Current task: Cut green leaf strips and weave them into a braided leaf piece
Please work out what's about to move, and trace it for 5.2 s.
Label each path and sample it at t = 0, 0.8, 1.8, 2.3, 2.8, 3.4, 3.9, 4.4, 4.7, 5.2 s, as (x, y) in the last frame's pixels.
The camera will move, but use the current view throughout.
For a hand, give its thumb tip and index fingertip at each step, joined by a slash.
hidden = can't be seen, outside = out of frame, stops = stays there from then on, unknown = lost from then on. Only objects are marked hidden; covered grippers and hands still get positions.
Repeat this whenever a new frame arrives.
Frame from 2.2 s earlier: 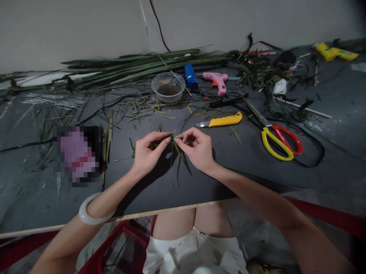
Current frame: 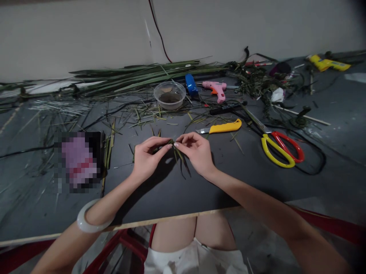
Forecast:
woven green leaf piece: (171, 144) (171, 144) (173, 145) (172, 147) (169, 151) (168, 150) (171, 152) (172, 149) (173, 148) (172, 146)
left hand: (171, 145)/(171, 141) (172, 145)/(171, 141) (172, 146)/(172, 142) (167, 151)/(173, 147) (169, 162)/(174, 161) (169, 163)/(171, 165) (172, 157)/(169, 152) (173, 151)/(174, 146) stops
right hand: (175, 144)/(183, 144) (174, 144)/(174, 145) (175, 144)/(175, 145) (181, 146)/(177, 148) (185, 154)/(177, 155) (186, 157)/(175, 163) (182, 151)/(177, 154) (177, 151)/(187, 150) (179, 150)/(184, 150) (176, 149)/(184, 150)

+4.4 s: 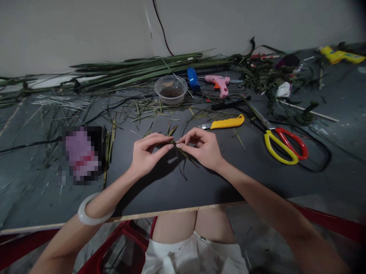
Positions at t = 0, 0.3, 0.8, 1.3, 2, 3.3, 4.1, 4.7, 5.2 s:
woven green leaf piece: (173, 144) (173, 143) (172, 141) (172, 142) (172, 141) (174, 142) (162, 133) (157, 129) (155, 126)
left hand: (174, 146)/(174, 141) (174, 144)/(174, 139) (173, 144)/(174, 138) (172, 143)/(174, 137) (172, 141)/(173, 138) (173, 143)/(174, 139) (162, 133)/(162, 131) (156, 129)/(155, 126) (154, 128)/(153, 124)
right hand: (177, 146)/(188, 145) (179, 145)/(185, 145) (177, 144)/(184, 145) (176, 143)/(184, 144) (177, 143)/(185, 145) (178, 142)/(185, 144) (192, 141)/(189, 140) (176, 141)/(173, 142) (184, 135)/(181, 134)

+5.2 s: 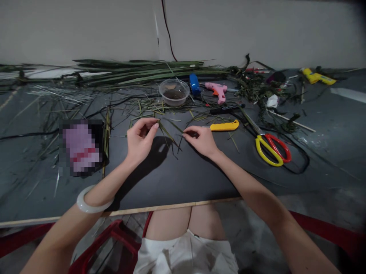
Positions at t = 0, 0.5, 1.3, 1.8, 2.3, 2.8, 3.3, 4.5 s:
woven green leaf piece: (159, 124) (172, 137) (174, 136) (176, 142) (177, 142) (179, 137) (177, 138) (164, 127)
left hand: (159, 125)/(158, 122) (171, 136)/(172, 133) (171, 140)/(176, 134) (173, 143)/(178, 143) (173, 146)/(178, 147) (177, 139)/(179, 134) (178, 139)/(178, 136) (165, 130)/(165, 123)
right hand: (185, 134)/(182, 133) (171, 143)/(169, 141) (177, 139)/(177, 139) (184, 140)/(178, 142) (187, 140)/(180, 143) (183, 138)/(181, 137) (183, 139)/(181, 138) (190, 131)/(184, 127)

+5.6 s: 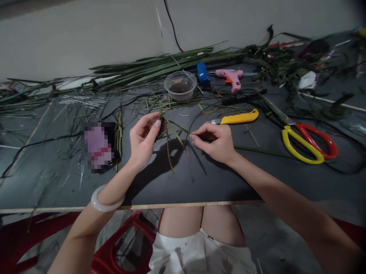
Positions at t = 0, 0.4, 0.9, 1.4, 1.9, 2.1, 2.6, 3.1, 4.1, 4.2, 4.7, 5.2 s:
woven green leaf piece: (162, 120) (164, 121) (172, 129) (176, 127) (178, 132) (176, 130) (173, 127) (172, 128) (175, 130) (174, 131) (177, 133) (176, 134)
long green leaf strip: (252, 150) (252, 150) (252, 150) (252, 150) (252, 150) (252, 150) (219, 154) (211, 156) (208, 160) (208, 161) hidden hidden
left hand: (159, 122)/(159, 115) (165, 124)/(163, 117) (176, 133)/(169, 114) (177, 133)/(175, 123) (177, 135)/(177, 124) (175, 134)/(176, 123) (174, 133)/(175, 125) (174, 129)/(172, 126) (176, 134)/(175, 129) (176, 134)/(175, 129) (178, 135)/(178, 132) (177, 137)/(178, 134)
right hand: (191, 136)/(193, 140) (189, 139)/(184, 136) (188, 137)/(182, 136) (188, 138)/(183, 139) (189, 141)/(186, 141) (190, 141)/(186, 139) (186, 135)/(187, 136) (188, 131)/(189, 135) (182, 136)/(183, 139) (182, 136)/(182, 137) (185, 134)/(188, 141) (183, 136)/(181, 137)

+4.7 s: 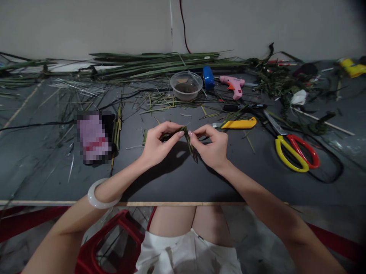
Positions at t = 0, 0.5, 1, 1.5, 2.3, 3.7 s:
woven green leaf piece: (184, 131) (183, 132) (183, 131) (183, 131) (174, 122) (145, 39)
long green leaf strip: hidden hidden hidden hidden (217, 157) (185, 151)
left hand: (185, 133)/(183, 130) (183, 134)/(183, 131) (184, 135)/(184, 131) (185, 134)/(183, 132) (175, 124)/(176, 120) (144, 33)/(149, 38)
right hand: (191, 133)/(193, 139) (189, 134)/(187, 135) (188, 132)/(188, 130) (188, 132)/(186, 133) (192, 131)/(189, 132) (145, 117)/(154, 139)

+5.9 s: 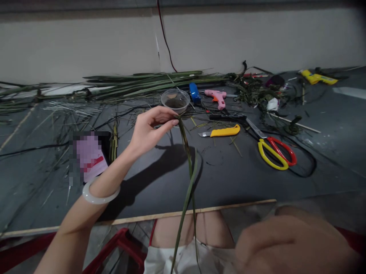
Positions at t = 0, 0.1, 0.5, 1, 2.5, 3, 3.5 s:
woven green leaf piece: (178, 118) (179, 119) (185, 126) (182, 142) (178, 147) (180, 151) (180, 157)
long green leaf strip: (193, 179) (193, 181) (194, 179) (188, 186) (200, 192) (199, 193) (202, 190)
left hand: (179, 123)/(177, 117) (181, 123)/(178, 117) (186, 130)/(183, 121) (180, 144)/(181, 139) (178, 146)/(179, 147) (181, 152)/(182, 149) (180, 165)/(183, 163)

